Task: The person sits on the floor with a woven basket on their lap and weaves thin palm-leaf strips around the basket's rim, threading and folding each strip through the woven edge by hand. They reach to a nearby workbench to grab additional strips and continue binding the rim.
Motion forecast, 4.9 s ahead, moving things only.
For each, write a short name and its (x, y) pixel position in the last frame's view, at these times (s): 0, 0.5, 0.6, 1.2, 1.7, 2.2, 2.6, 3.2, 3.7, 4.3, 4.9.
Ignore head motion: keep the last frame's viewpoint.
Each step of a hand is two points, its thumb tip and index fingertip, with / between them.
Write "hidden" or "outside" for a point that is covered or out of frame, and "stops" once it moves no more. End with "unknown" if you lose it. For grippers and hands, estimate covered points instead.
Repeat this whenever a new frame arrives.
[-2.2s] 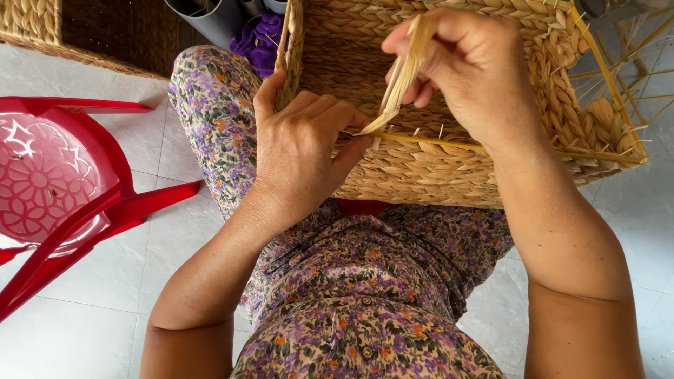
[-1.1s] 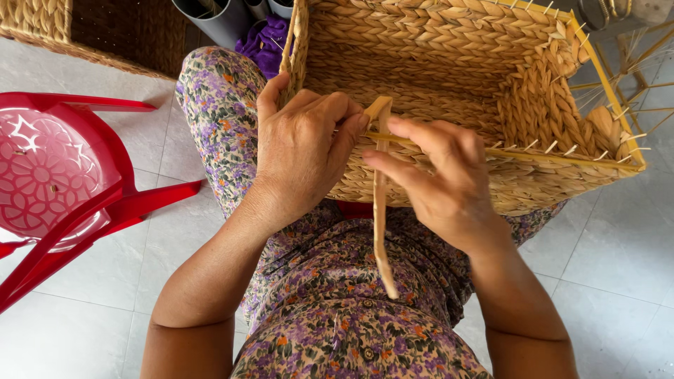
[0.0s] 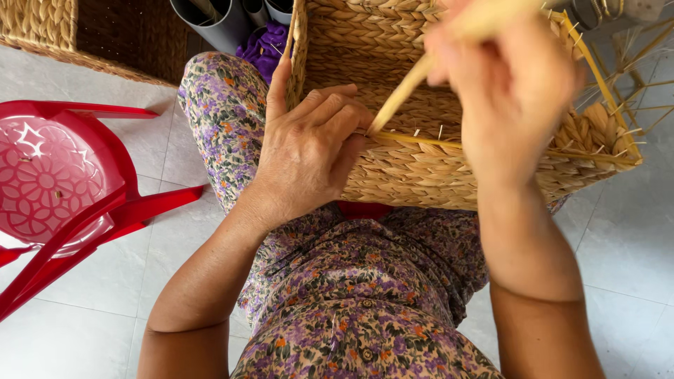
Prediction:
thin pale palm-leaf strip: (453, 42) (421, 25) (430, 28) (390, 69) (396, 76) (376, 212) (491, 226) (484, 223) (481, 208) (481, 203) (478, 200)
left hand: (358, 137)/(363, 127) (367, 140)/(362, 124) (368, 140)/(362, 123) (369, 144)/(361, 120) (372, 121)/(361, 120) (378, 119)/(357, 126) (370, 130)/(369, 118) (157, 4)/(183, 12) (267, 40)/(254, 74) (277, 49)/(267, 65) (271, 40)/(270, 58)
right hand: (448, 36)/(441, 46) outside/(447, 6) (449, 5)/(428, 16) (398, 66)/(377, 65) (373, 159)/(383, 151) (402, 189)/(380, 181) (417, 194)/(412, 181) (445, 207)/(435, 188) (441, 188)/(431, 182) stops

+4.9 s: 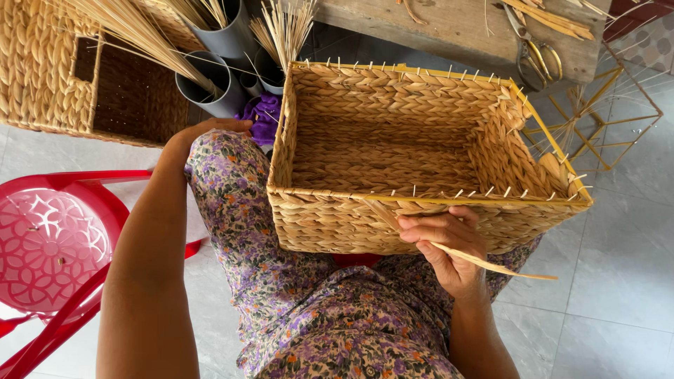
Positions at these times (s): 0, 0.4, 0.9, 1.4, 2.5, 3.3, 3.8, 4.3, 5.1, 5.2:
thin pale palm-leaf strip: (453, 252) (453, 252) (453, 252) (453, 250) (453, 251) (463, 267) (390, 123) (412, 102) (392, 136) (392, 137)
left hand: (265, 117)/(264, 130) (264, 113)/(262, 129) (265, 113)/(264, 129) (266, 103)/(267, 124) (264, 101)/(263, 124) (228, 127)/(216, 126) (375, 205)/(363, 189) (377, 200)/(370, 185) (374, 203)/(363, 183) (373, 205)/(361, 183)
right hand: (418, 239)/(409, 235) (418, 239)/(409, 236) (418, 238)/(410, 235) (417, 238)/(410, 235) (420, 238)/(410, 234) (436, 257)/(428, 242) (358, 170)/(359, 160) (416, 80)/(410, 86) (387, 134)/(380, 134) (387, 137)/(380, 137)

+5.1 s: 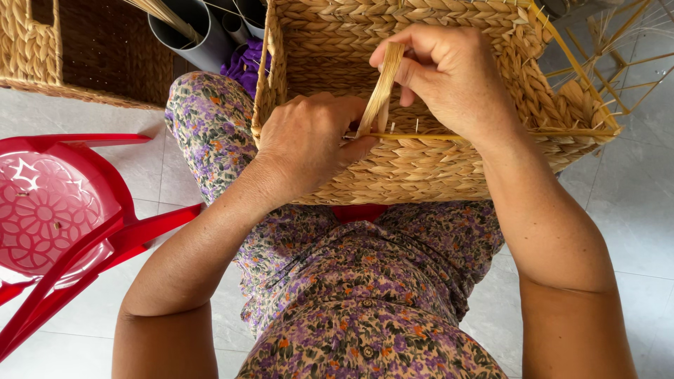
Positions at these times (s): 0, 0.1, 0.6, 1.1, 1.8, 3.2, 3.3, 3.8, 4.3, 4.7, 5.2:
thin pale palm-leaf strip: (391, 61) (391, 62) (380, 100) (388, 70) (384, 197) (408, 44) (408, 51) (398, 66) (398, 61) (395, 67) (385, 99)
left hand: (372, 142)/(359, 120) (371, 144)/(358, 120) (366, 147)/(360, 126) (365, 123)/(361, 123) (368, 121)/(358, 124) (380, 137)/(368, 125) (378, 137)/(367, 122) (380, 133)/(366, 122) (379, 142)/(363, 125) (374, 146)/(366, 122) (376, 149)/(370, 124)
right hand: (386, 59)/(378, 59) (385, 63)/(377, 63) (384, 108)/(373, 94) (399, 149)/(401, 125) (385, 180)/(375, 170) (415, 42)/(399, 27) (406, 55)/(396, 37) (400, 57)/(384, 60) (403, 43)/(385, 46) (398, 50)/(383, 54) (383, 82)/(368, 84)

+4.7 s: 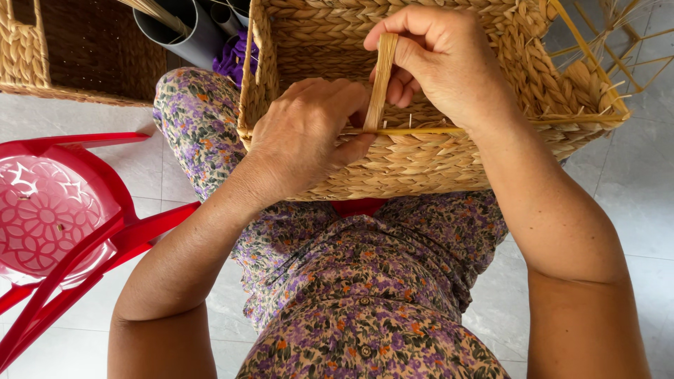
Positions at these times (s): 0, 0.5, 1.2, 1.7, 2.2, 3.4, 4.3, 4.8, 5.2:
thin pale palm-leaf strip: (385, 55) (377, 89) (413, 183) (463, 197) (386, 31) (383, 105) (456, 166) (401, 198) (403, 122)
left hand: (366, 140)/(356, 115) (368, 143)/(360, 117) (377, 117)/(357, 111) (374, 166)/(378, 127) (382, 117)/(368, 115) (378, 138)/(372, 121) (376, 127)/(367, 116) (372, 142)/(394, 116) (393, 134)/(382, 125)
right hand: (388, 37)/(372, 41) (374, 71)/(358, 74) (419, 190)/(425, 186) (527, 222)/(521, 210) outside (396, 127)/(394, 123) (511, 182)/(512, 171) (436, 232)/(433, 229) unknown

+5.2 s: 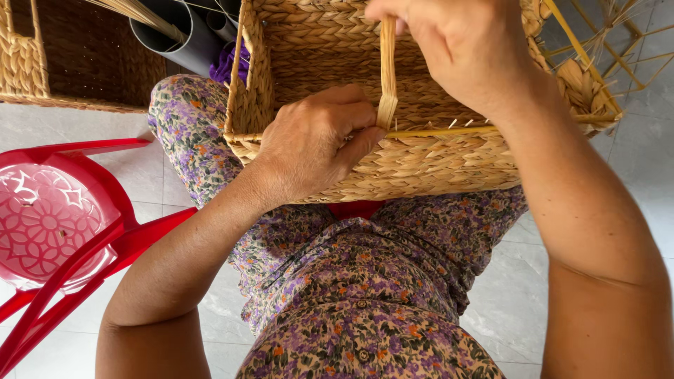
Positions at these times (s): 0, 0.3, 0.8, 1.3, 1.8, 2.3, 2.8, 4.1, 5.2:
thin pale palm-leaf strip: (390, 126) (391, 79) (386, 96) (388, 102) (394, 112) (392, 121) (434, 179) (411, 70) (398, 78)
left hand: (380, 138)/(370, 129) (378, 133)/(368, 119) (380, 134)/(364, 115) (381, 152)/(369, 120) (383, 137)/(371, 126) (383, 120)/(372, 123) (382, 152)/(379, 131) (391, 133)/(386, 121) (390, 129)/(390, 124)

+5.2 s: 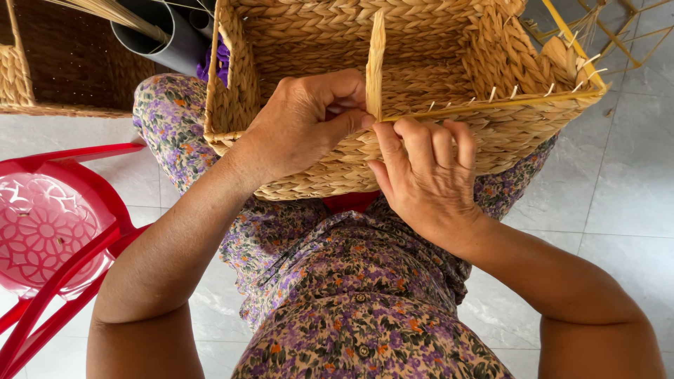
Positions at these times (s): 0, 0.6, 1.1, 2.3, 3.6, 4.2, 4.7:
thin pale palm-leaf strip: (375, 65) (385, 50) (382, 82) (380, 104) (386, 123) (423, 117) (403, 74)
left hand: (370, 118)/(370, 112) (375, 114)/(367, 97) (369, 113)/(371, 62) (377, 144)/(379, 46) (376, 117)/(383, 49) (381, 136)/(375, 122) (382, 127)/(374, 117)
right hand: (375, 161)/(381, 122) (404, 84)/(384, 73) (393, 74)/(379, 63) (389, 108)/(383, 99) (388, 144)/(398, 142) (453, 97)/(469, 93) (421, 53)/(403, 48)

